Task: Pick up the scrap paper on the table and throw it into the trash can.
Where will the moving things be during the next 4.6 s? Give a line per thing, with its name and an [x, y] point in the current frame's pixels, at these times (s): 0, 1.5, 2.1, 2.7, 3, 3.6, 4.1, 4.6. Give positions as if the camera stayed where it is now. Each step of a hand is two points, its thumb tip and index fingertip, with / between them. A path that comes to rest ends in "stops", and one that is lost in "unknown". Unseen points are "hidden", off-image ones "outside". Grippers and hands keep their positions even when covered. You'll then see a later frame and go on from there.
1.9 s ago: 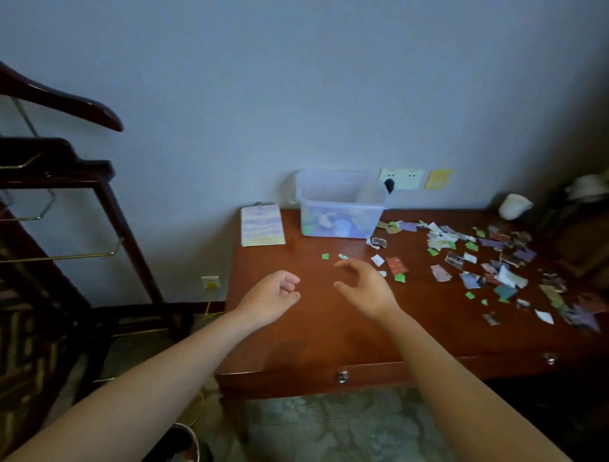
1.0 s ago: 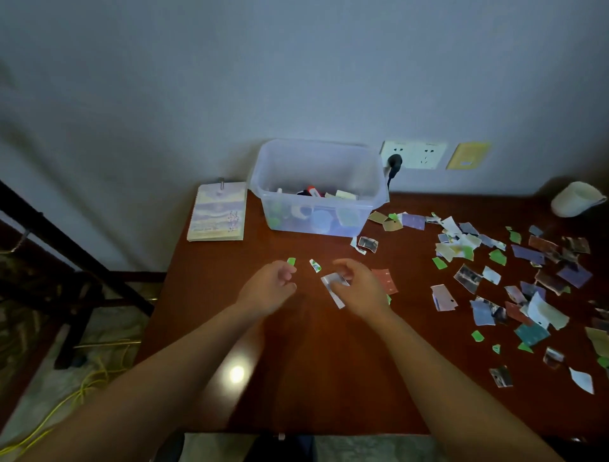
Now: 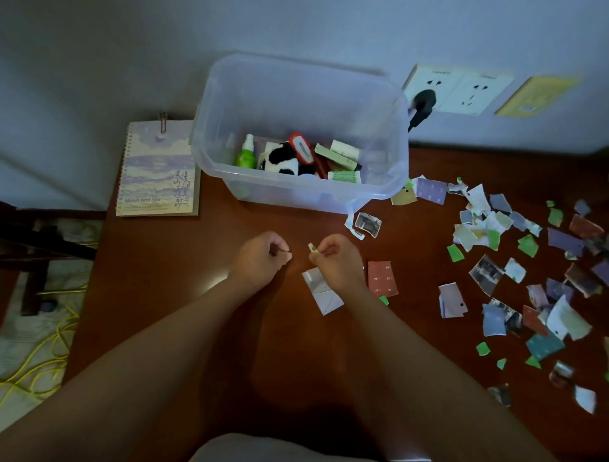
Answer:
pale rectangular paper scrap: [323, 291] [344, 295] [348, 321] [347, 321] [351, 305] [351, 307] [335, 278] [329, 270]
red patterned paper scrap: [382, 278] [382, 278] [382, 278] [382, 278] [382, 278] [375, 280] [348, 257] hidden
dark photo scrap: [367, 224] [367, 224] [367, 224] [367, 224] [367, 224] [367, 224] [367, 222] [381, 236]
left hand: [288, 254]/[285, 251] [326, 278]/[336, 277] [372, 292]/[362, 277] [359, 287]/[357, 289] [349, 261]/[356, 266] [376, 284]/[364, 256] [337, 251]/[339, 246] [342, 220]/[347, 235]
right hand: [313, 255]/[318, 251] [384, 273]/[378, 262] [378, 303]/[392, 298] [397, 296]/[394, 295] [403, 280]/[397, 277] [384, 251]/[385, 248] [365, 223]/[378, 212] [377, 228]/[377, 229]

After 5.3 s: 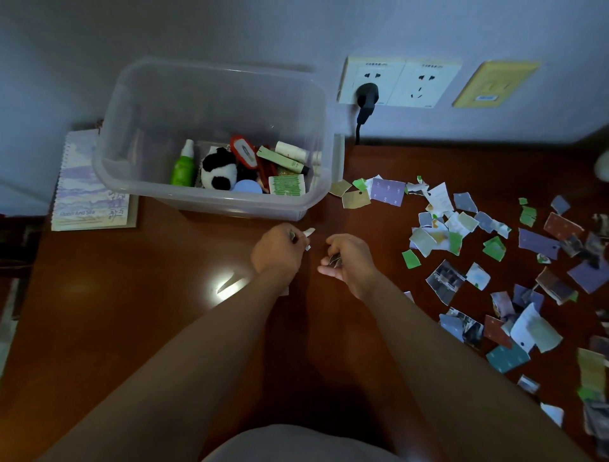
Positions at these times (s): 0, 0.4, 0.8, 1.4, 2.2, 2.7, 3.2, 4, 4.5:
pale rectangular paper scrap: [285, 291] [265, 297] [267, 290] [301, 311] [348, 353] [352, 360] [381, 366] [384, 371] [343, 397]
red patterned paper scrap: hidden [285, 277] [279, 266] [321, 295] [387, 354] [394, 360] hidden hidden [388, 414]
pink paper scrap: [406, 305] [406, 305] [406, 305] [400, 305] [394, 304] [392, 323] [418, 315] [414, 325] hidden
blue paper scrap: [452, 326] [452, 326] [452, 326] [452, 326] [452, 326] [452, 326] [448, 329] [442, 333] [422, 360]
left hand: [307, 236]/[304, 241] [297, 233]/[288, 246] [287, 226]/[280, 246] [331, 262]/[317, 269] [387, 317]/[396, 312] [386, 315]/[394, 307] [438, 337]/[418, 304] [426, 331]/[416, 316] [374, 343]/[371, 348]
right hand: [332, 255]/[323, 242] [312, 234]/[313, 227] [301, 235]/[313, 226] [367, 276]/[367, 259] [394, 311]/[413, 308] [403, 317]/[408, 319] [449, 323]/[451, 316] [443, 326]/[462, 317] [412, 344]/[420, 344]

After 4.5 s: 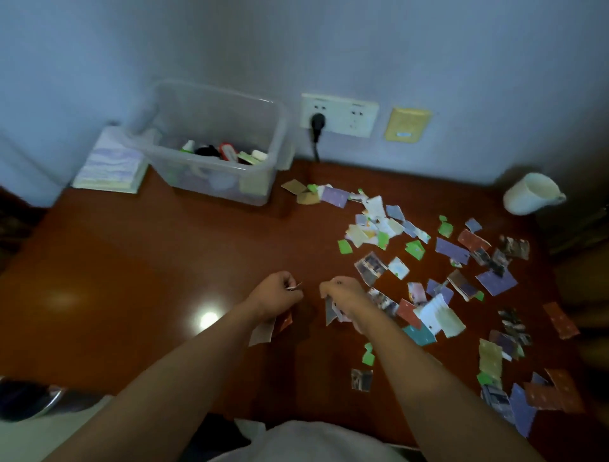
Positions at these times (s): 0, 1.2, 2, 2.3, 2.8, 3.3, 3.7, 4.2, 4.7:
pale rectangular paper scrap: [262, 332] outside outside outside hidden hidden hidden hidden hidden
red patterned paper scrap: [284, 322] outside outside [3, 387] hidden hidden hidden hidden hidden
blue paper scrap: [331, 310] outside outside [27, 373] hidden hidden hidden hidden hidden
left hand: [297, 295]/[291, 294] outside outside outside [1, 380]/[14, 378] outside outside outside outside
right hand: [324, 295]/[329, 293] outside outside [24, 363]/[26, 362] [31, 371]/[37, 364] outside outside outside outside

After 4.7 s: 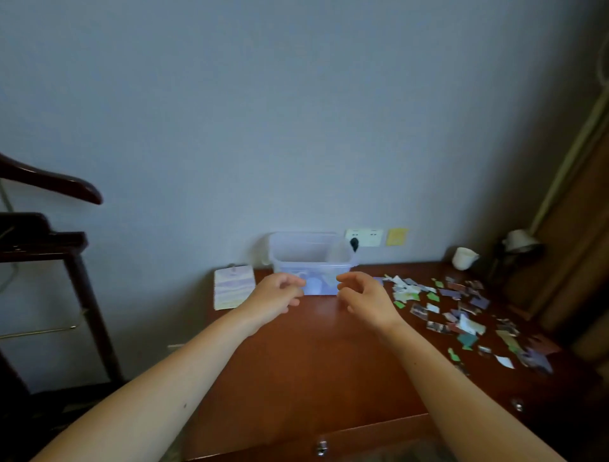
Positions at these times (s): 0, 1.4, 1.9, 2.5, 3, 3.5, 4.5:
bunch of white and green paper scraps: hidden [362, 278] [362, 278] [364, 278] [367, 285] [368, 287] [374, 283]
left hand: [299, 288]/[305, 283] [388, 272]/[388, 273] [377, 282]/[365, 277] [366, 282]/[359, 275] [366, 286]/[363, 283] [366, 288]/[364, 285] [378, 282]/[370, 280]
right hand: [340, 291]/[336, 278] [410, 265]/[406, 260] [389, 275]/[384, 270] [373, 279]/[367, 271] [376, 288]/[368, 275] [372, 283]/[373, 279] [388, 273]/[388, 271]

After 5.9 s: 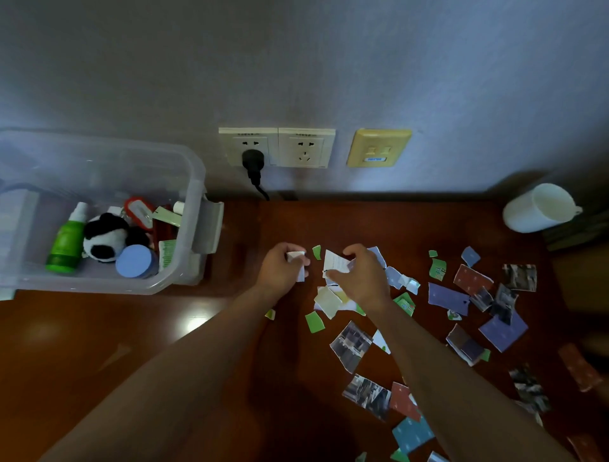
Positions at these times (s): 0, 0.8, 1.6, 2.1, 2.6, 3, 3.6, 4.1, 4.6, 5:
bunch of white and green paper scraps: [297, 263] [317, 256] [320, 265] [295, 289] [268, 314] [271, 327] [268, 342] [143, 455] outside outside
bunch of pale paper scraps: [336, 264] [357, 268] [345, 272] [340, 278] [327, 289] [326, 293] [329, 326] [298, 354] outside outside
left hand: [303, 257]/[303, 252] [326, 258]/[317, 249] [322, 262]/[315, 260] [282, 275]/[297, 279] [280, 312]/[267, 308] [274, 312]/[267, 308] [266, 335]/[259, 329] [228, 383]/[231, 392] outside outside
right hand: [328, 267]/[344, 251] [359, 264]/[357, 257] [345, 276]/[350, 280] [345, 287]/[334, 276] [316, 305]/[337, 290] [321, 305]/[324, 305] [316, 349]/[317, 339] [285, 398]/[283, 398] outside outside

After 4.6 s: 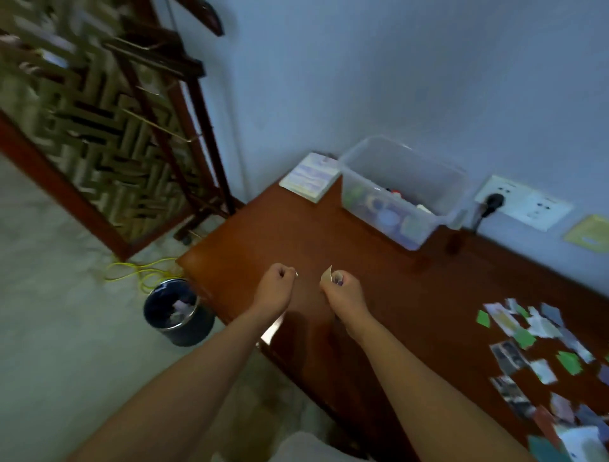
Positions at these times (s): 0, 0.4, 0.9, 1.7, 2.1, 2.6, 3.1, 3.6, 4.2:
bunch of white and green paper scraps: [295, 273] [115, 291] [64, 282] [164, 306] hidden hidden hidden hidden hidden
bunch of pale paper scraps: [331, 276] [179, 282] [130, 276] [182, 303] [181, 305] [181, 305] [181, 305] hidden hidden
left hand: [292, 267]/[293, 278] [113, 292]/[111, 303] [63, 286]/[59, 291] [161, 296]/[163, 301] [161, 288]/[166, 297] [136, 259]/[139, 264] [112, 194]/[125, 193] [154, 202]/[165, 201] [308, 341]/[327, 339]
right hand: [323, 277]/[327, 287] [153, 290]/[155, 298] [108, 275]/[112, 276] [176, 294]/[179, 295] [163, 303]/[177, 297] [145, 271]/[151, 267] [116, 207]/[135, 197] [158, 232]/[185, 219] [320, 393]/[362, 377]

